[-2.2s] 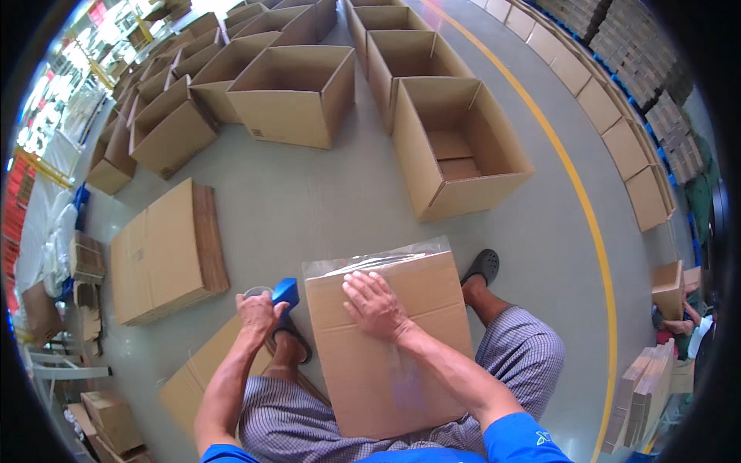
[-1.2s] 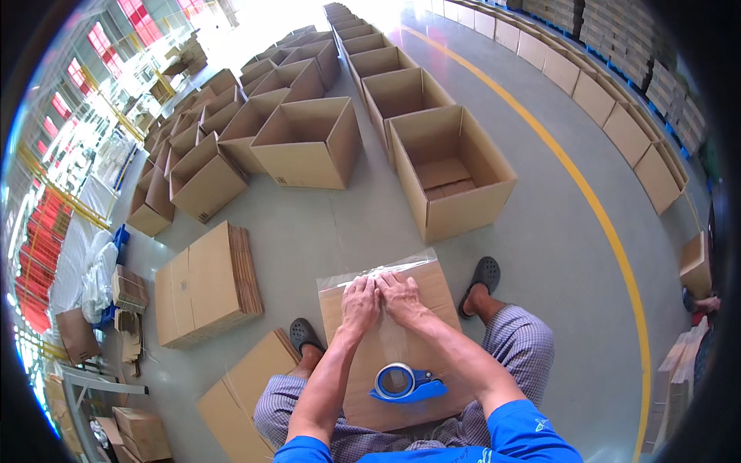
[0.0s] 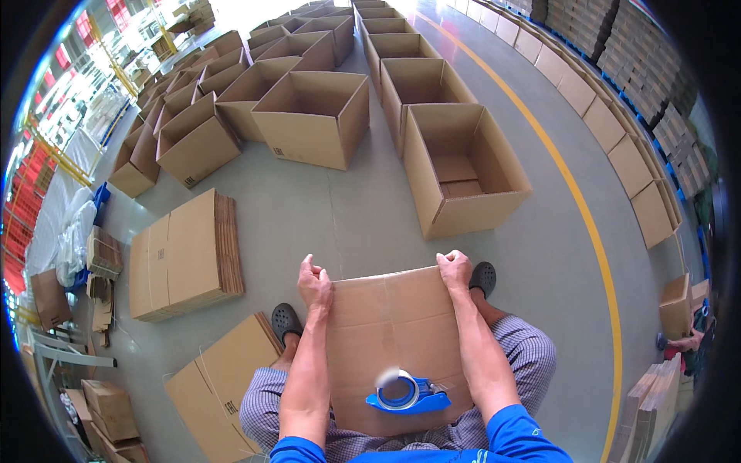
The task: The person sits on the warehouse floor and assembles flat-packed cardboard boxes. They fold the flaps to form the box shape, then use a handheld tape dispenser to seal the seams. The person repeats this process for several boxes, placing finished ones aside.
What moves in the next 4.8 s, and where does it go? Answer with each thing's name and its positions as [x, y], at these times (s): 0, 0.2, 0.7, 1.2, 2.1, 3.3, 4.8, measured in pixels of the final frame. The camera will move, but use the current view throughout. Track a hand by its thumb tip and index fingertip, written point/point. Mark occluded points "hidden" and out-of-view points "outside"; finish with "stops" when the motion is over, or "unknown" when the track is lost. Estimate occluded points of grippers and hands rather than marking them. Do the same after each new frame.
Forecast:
taped cardboard box: [396, 345] [395, 346] [389, 336] [362, 330] [348, 318] [347, 238] [347, 158]
blue tape dispenser: [406, 394] [406, 394] [406, 394] [361, 389] [255, 365] [272, 364] [255, 403]
left hand: [323, 272]/[310, 256] [336, 271]/[330, 261] [336, 313]/[307, 296] [353, 403]/[351, 388] [276, 372]/[265, 376] [285, 367]/[282, 363] [263, 410]/[260, 400]
right hand: [439, 254]/[444, 262] [435, 256]/[436, 267] [450, 300]/[440, 304] [433, 317]/[424, 311] [433, 337]/[419, 334] [394, 292]/[400, 283] [489, 361]/[487, 345]

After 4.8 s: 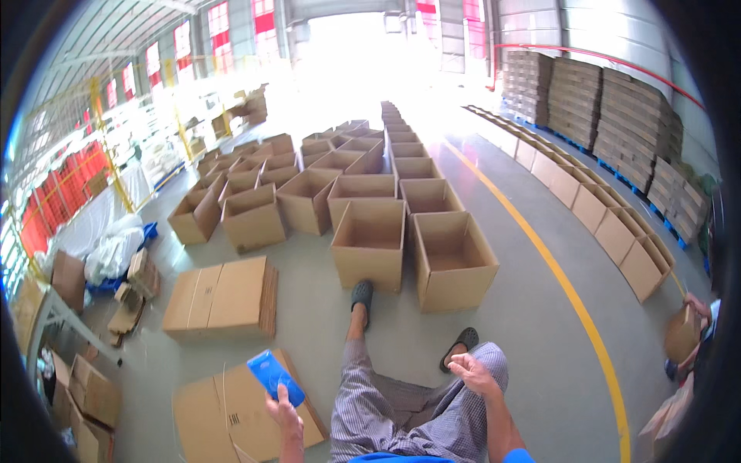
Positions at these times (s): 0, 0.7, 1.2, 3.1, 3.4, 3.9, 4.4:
blue tape dispenser: [276, 379] [274, 423] outside outside outside outside hidden
folding cardboard box: [232, 414] [232, 414] [232, 414] [237, 399] [240, 399] [204, 379] [282, 330]
left hand: [281, 383]/[278, 380] [281, 426]/[279, 428] outside [304, 413]/[316, 415] [313, 415]/[327, 418] [233, 397]/[240, 402] [306, 401]/[298, 392]
right hand: [455, 365]/[455, 359] [444, 364]/[448, 368] [413, 434]/[415, 427] [423, 429]/[427, 427] [424, 430]/[427, 429] [400, 421]/[403, 417] [405, 368]/[403, 365]

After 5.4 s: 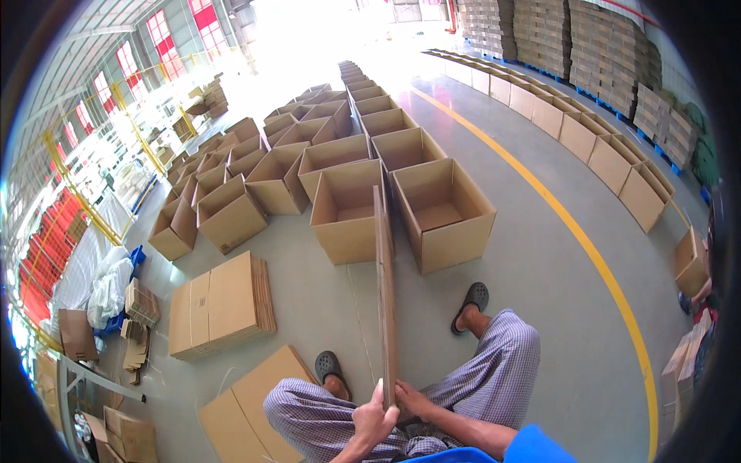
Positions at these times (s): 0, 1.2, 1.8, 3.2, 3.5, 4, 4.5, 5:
folding cardboard box: [384, 301] [384, 326] [372, 338] [397, 359] [400, 357] [408, 355] [401, 353] [397, 355]
left hand: [391, 408]/[374, 378] [418, 438]/[419, 402] [402, 448]/[387, 437] [327, 387]/[319, 350] [339, 387]/[330, 352] [405, 390]/[396, 361] [410, 402]/[405, 390] [395, 366]/[389, 361]
right hand: [389, 388]/[387, 382] [397, 317]/[401, 301] [437, 309]/[434, 275] [476, 371]/[484, 341] [464, 342]/[473, 308] [418, 377]/[411, 346] [403, 387]/[391, 366] [404, 375]/[394, 368]

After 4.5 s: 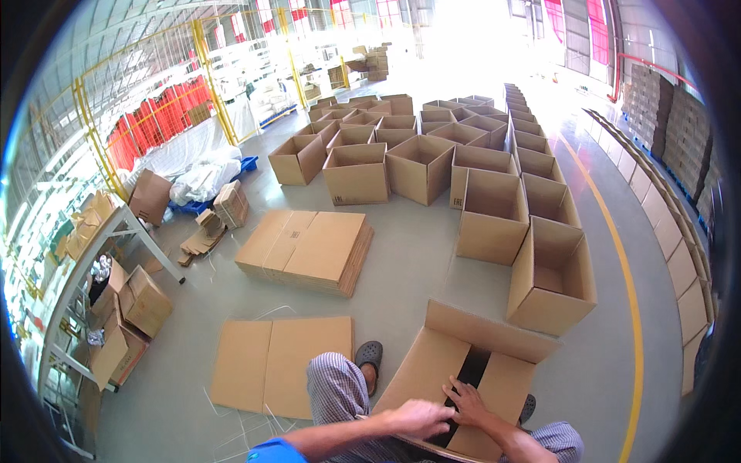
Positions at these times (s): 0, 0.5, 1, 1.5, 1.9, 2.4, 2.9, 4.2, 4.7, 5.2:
blue tape dispenser: hidden hidden hidden hidden hidden hidden hidden outside [297, 461] [411, 371]
folding cardboard box: [465, 382] [460, 380] [464, 385] [456, 398] [447, 397] [438, 400] [439, 401] [483, 386] [451, 397] [449, 389]
left hand: [445, 429]/[447, 416] [454, 391]/[450, 383] [429, 366]/[427, 357] [389, 337]/[391, 338] [402, 353]/[400, 343] [383, 355]/[379, 353] [425, 387]/[428, 366] outside [287, 450]/[285, 450] [391, 389]/[401, 369]
right hand: [442, 412]/[446, 388] [451, 403]/[446, 391] [509, 336]/[517, 329] [478, 397]/[480, 396] [513, 390]/[526, 397] [495, 400]/[514, 402] [513, 401]/[508, 407] [543, 392]/[533, 394] [528, 393]/[523, 397] [516, 389]/[508, 396]

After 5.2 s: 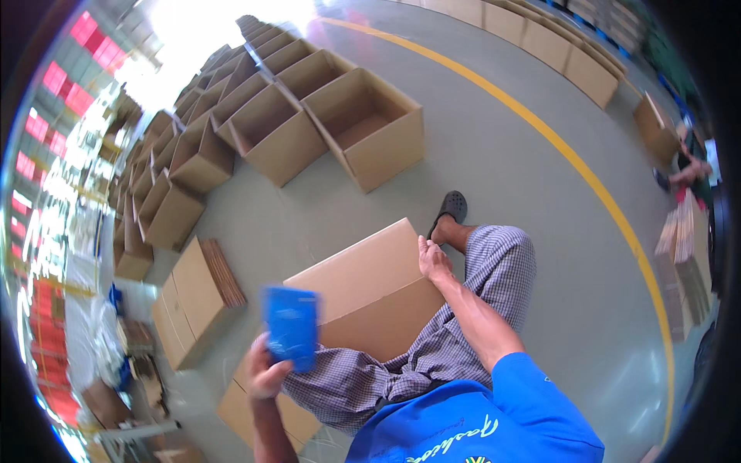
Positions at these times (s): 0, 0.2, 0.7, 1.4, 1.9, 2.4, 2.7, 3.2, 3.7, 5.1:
blue tape dispenser: [291, 329] [377, 295] [377, 293] [383, 295] [370, 302] [376, 300] [376, 298] [377, 301] [284, 340] [304, 344]
folding cardboard box: [365, 293] [368, 286] [373, 285] [371, 285] [371, 285] [373, 289] [370, 287] [358, 297] [354, 300] [288, 313]
left hand: [289, 359]/[285, 334] [361, 302]/[361, 299] [370, 295]/[369, 295] [377, 293]/[372, 295] [369, 294]/[357, 299] [379, 292]/[363, 296] [381, 290]/[364, 294] [384, 292]/[369, 294] [284, 337]/[276, 336] [298, 346]/[295, 348]
right hand: [423, 236]/[426, 245] [419, 237]/[422, 247] [428, 248]/[431, 245] [406, 268]/[405, 275] [444, 248]/[445, 257] [429, 266]/[434, 271] [441, 252]/[451, 246] [412, 248]/[435, 231] [417, 249]/[434, 230] [315, 311]/[306, 303]

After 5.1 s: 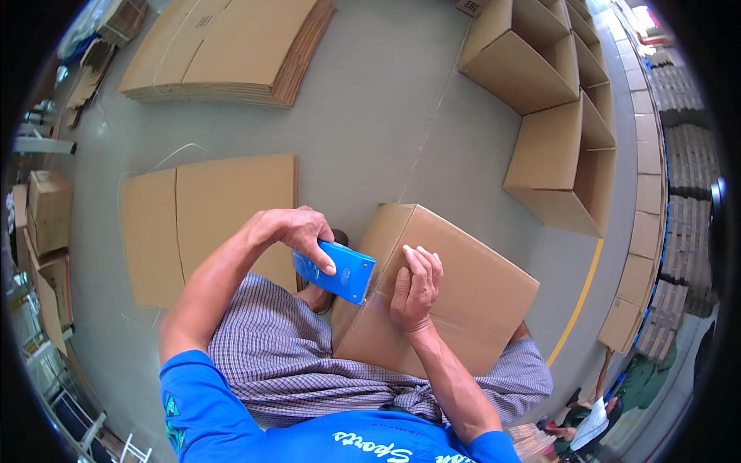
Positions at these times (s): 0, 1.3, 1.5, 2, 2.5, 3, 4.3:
blue tape dispenser: [336, 270] [326, 258] [324, 257] [323, 261] [306, 220] [347, 251] [340, 275]
folding cardboard box: [428, 295] [421, 304] [416, 305] [423, 303] [428, 305] [424, 320] [507, 268]
left hand: [333, 273]/[312, 252] [339, 261]/[315, 245] [332, 262]/[316, 245] [334, 263]/[313, 247] [312, 229]/[295, 223] [355, 267]/[344, 257] [347, 275]/[337, 266]
right hand: [404, 269]/[408, 251] [351, 287]/[361, 284] [350, 287]/[362, 286] [348, 291]/[358, 287] [348, 289]/[359, 280] [384, 275]/[387, 248] [533, 256]/[551, 249]

